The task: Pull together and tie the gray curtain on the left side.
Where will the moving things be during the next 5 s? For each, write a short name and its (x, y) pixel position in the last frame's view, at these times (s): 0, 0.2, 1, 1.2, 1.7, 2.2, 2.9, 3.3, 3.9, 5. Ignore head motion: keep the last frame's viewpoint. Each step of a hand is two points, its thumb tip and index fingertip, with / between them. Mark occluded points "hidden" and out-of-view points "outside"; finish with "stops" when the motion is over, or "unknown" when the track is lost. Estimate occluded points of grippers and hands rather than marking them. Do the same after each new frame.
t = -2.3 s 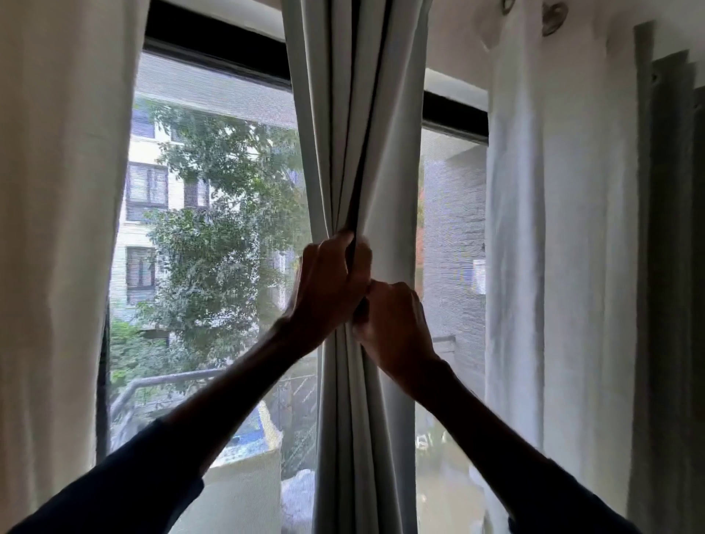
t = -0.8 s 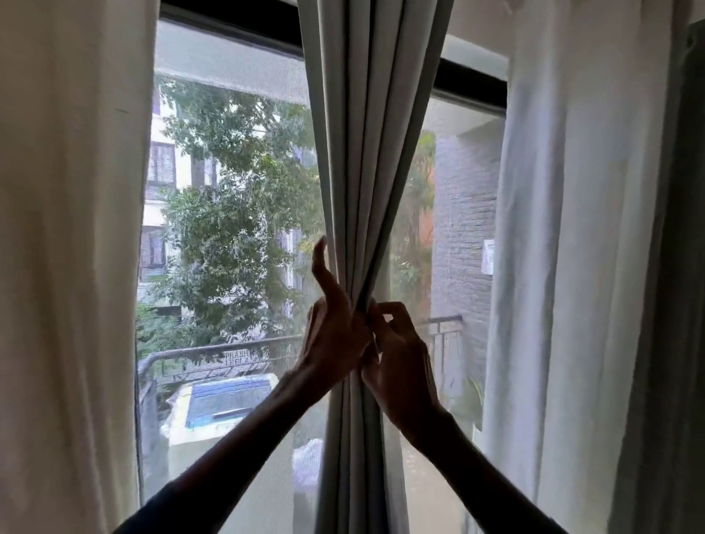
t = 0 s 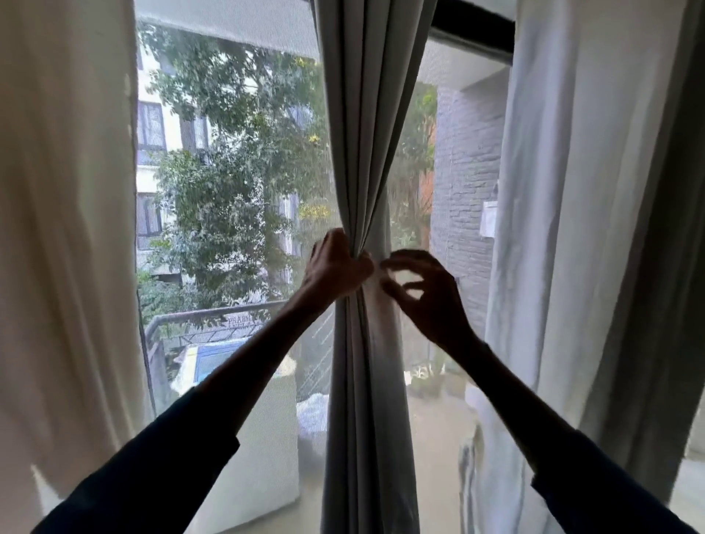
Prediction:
gray curtain: (361, 270) (367, 275) (369, 349) (369, 396) (371, 431) (371, 425) (351, 421) (351, 431) (360, 430) (357, 428)
gray fabric tieback: hidden hidden outside outside hidden hidden outside (378, 519) outside outside
left hand: (370, 249)/(346, 254) (376, 253)/(358, 264) (358, 329)/(338, 337) (352, 393)/(335, 399) (366, 486)/(354, 472) (392, 482)/(371, 474) (354, 470)/(343, 459) (350, 504)/(338, 479) (351, 533)/(357, 478) (347, 490)/(342, 483)
right hand: (384, 281)/(385, 261) (385, 268)/(379, 256) (384, 365)/(385, 358) (380, 432)/(389, 432) (362, 523)/(373, 508) outside/(363, 511) (334, 532)/outside (391, 522)/(384, 524) (363, 501)/(366, 496) outside

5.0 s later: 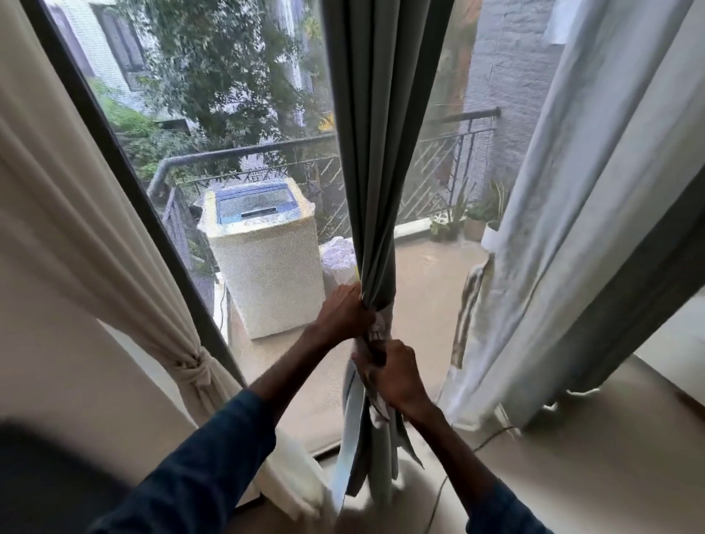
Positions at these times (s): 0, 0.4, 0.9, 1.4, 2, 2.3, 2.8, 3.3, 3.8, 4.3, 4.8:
gray curtain: (377, 253) (361, 248) (373, 250) (369, 249) (370, 255) (376, 258) (370, 255) (363, 251) (370, 250) (362, 250) (364, 250)
gray fabric tieback: (377, 358) (379, 336) (388, 327) (373, 322) (371, 339) (376, 346) (372, 337) (371, 332) (375, 333) (374, 320) (376, 321)
left hand: (367, 305)/(362, 300) (356, 295)/(351, 290) (378, 306)/(367, 306) (361, 311)/(358, 313) (371, 322)/(371, 318) (374, 330)/(383, 326) (373, 315)/(366, 315) (370, 300)/(365, 300) (387, 284)/(376, 301) (371, 283)/(368, 296) (376, 281)/(374, 284)
right hand: (354, 349)/(362, 358) (401, 350)/(397, 353) (422, 305)/(425, 300) (389, 305)/(379, 297) (389, 320)/(379, 325) (402, 321)/(397, 331) (391, 329)/(396, 345) (382, 326)/(376, 325) (386, 317)/(385, 307) (383, 297)/(388, 304) (384, 333)/(379, 327)

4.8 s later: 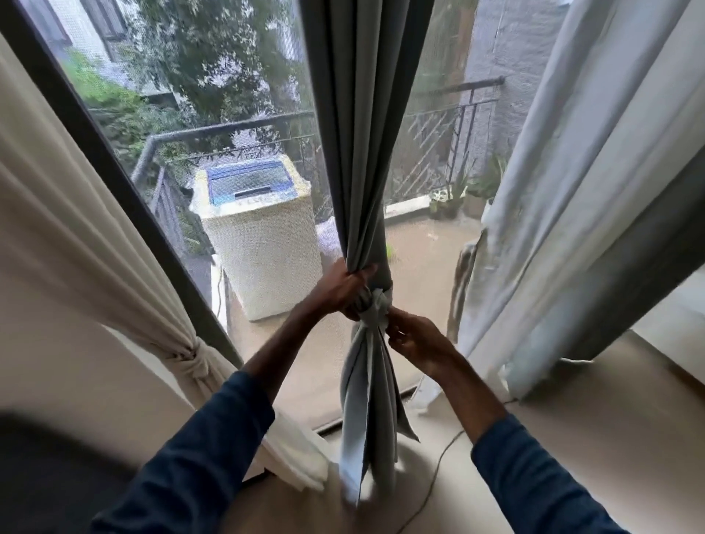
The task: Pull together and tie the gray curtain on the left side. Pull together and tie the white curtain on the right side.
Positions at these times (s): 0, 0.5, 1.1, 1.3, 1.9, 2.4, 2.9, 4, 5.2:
gray curtain: (362, 231) (382, 234) (341, 236) (342, 226) hidden hidden hidden hidden hidden
sheer white curtain: (562, 187) (562, 187) (562, 187) (562, 187) (562, 187) outside outside outside outside
gray fabric tieback: (376, 305) (386, 305) (377, 289) (377, 289) (377, 289) hidden hidden hidden hidden
left hand: (375, 265)/(373, 267) (390, 271)/(373, 277) (372, 315)/(354, 329) (388, 294)/(383, 323) (554, 218)/(537, 237) outside outside unknown
right hand: (384, 318)/(379, 311) (398, 335)/(392, 329) (393, 315)/(398, 308) (406, 311)/(407, 300) (539, 237)/(545, 223) outside outside unknown

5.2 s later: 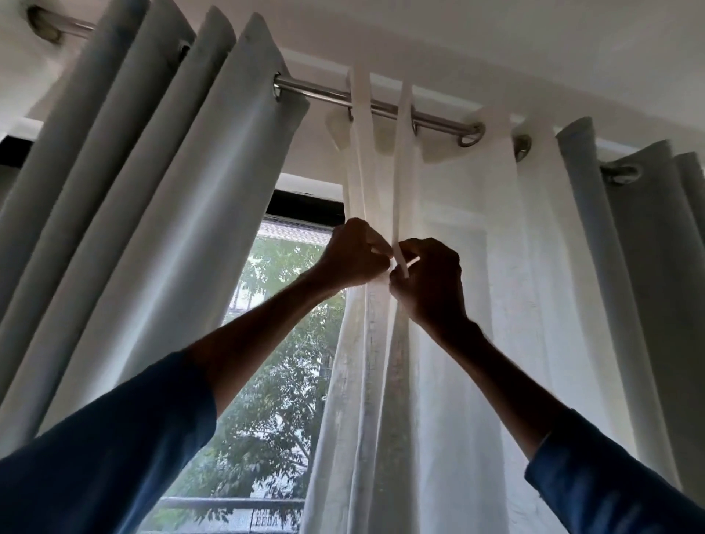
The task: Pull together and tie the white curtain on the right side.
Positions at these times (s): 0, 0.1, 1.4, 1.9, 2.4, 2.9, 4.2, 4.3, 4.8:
sheer white curtain: (452, 330) (454, 331) (439, 331) (437, 318) (423, 333) (435, 345) (456, 346) (455, 344) (412, 341)
left hand: (375, 258)/(389, 259) (388, 255)/(382, 261) (358, 262)/(373, 218) (356, 272)/(371, 272) (343, 295)/(355, 283) (363, 298)/(378, 293) (393, 313)/(376, 302) (394, 313)/(377, 303) (380, 310)/(369, 301)
right hand: (400, 273)/(397, 260) (401, 269)/(399, 254) (472, 268)/(498, 229) (444, 248)/(444, 261) (363, 261)/(385, 275) (435, 327)/(425, 302) (475, 326)/(539, 310) (475, 324)/(554, 321) (447, 299)/(450, 311)

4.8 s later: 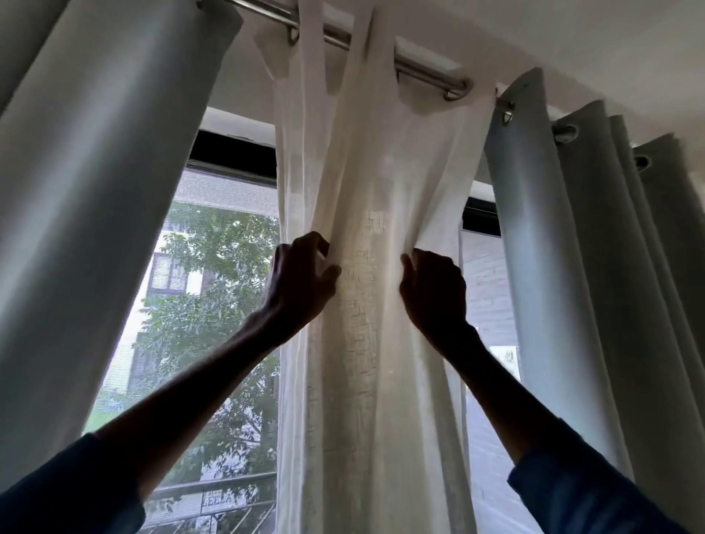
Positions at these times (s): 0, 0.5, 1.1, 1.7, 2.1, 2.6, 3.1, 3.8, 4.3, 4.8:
sheer white curtain: (369, 303) (328, 296) (377, 296) (374, 302) (377, 300) (354, 308) (336, 316) (356, 310) (360, 332) (380, 468)
left hand: (340, 263)/(327, 254) (294, 234)/(287, 251) (361, 244)/(360, 264) (379, 241)/(347, 258) (347, 273)/(298, 195) (337, 260)/(320, 253) (341, 254)/(322, 265) (371, 272)/(354, 258) (357, 286)/(323, 277) (369, 406)/(345, 423)
right hand: (411, 250)/(413, 264) (319, 252)/(307, 258) (375, 262)/(386, 296) (344, 287)/(344, 293) (407, 274)/(456, 257) (383, 276)/(372, 269) (344, 289)/(339, 255) (377, 280)/(376, 274) (376, 315)/(375, 313) (380, 450)/(389, 441)

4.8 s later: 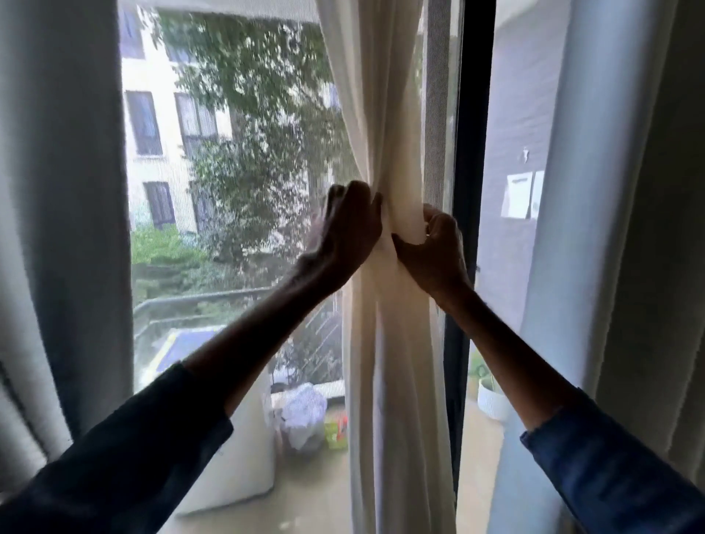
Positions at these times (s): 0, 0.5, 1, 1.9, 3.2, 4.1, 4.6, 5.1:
sheer white curtain: (388, 242) (418, 368) (402, 383) (392, 399) (379, 409) (375, 412) (371, 412) (369, 414)
white fabric tieback: hidden hidden hidden outside outside outside (389, 521) (409, 511)
left hand: (378, 191)/(357, 208) (411, 285)/(395, 333) (416, 390)/(384, 438) (376, 431)/(373, 431) (385, 458)/(367, 463) (373, 477)/(374, 478) (388, 489)/(375, 485) (390, 507)/(368, 492)
right hand: (388, 229)/(397, 222) (412, 346)/(409, 352) (407, 411)/(421, 434) (389, 454)/(390, 474) outside/(386, 514) (385, 524)/outside (379, 512)/(378, 516) (417, 505)/(418, 499)

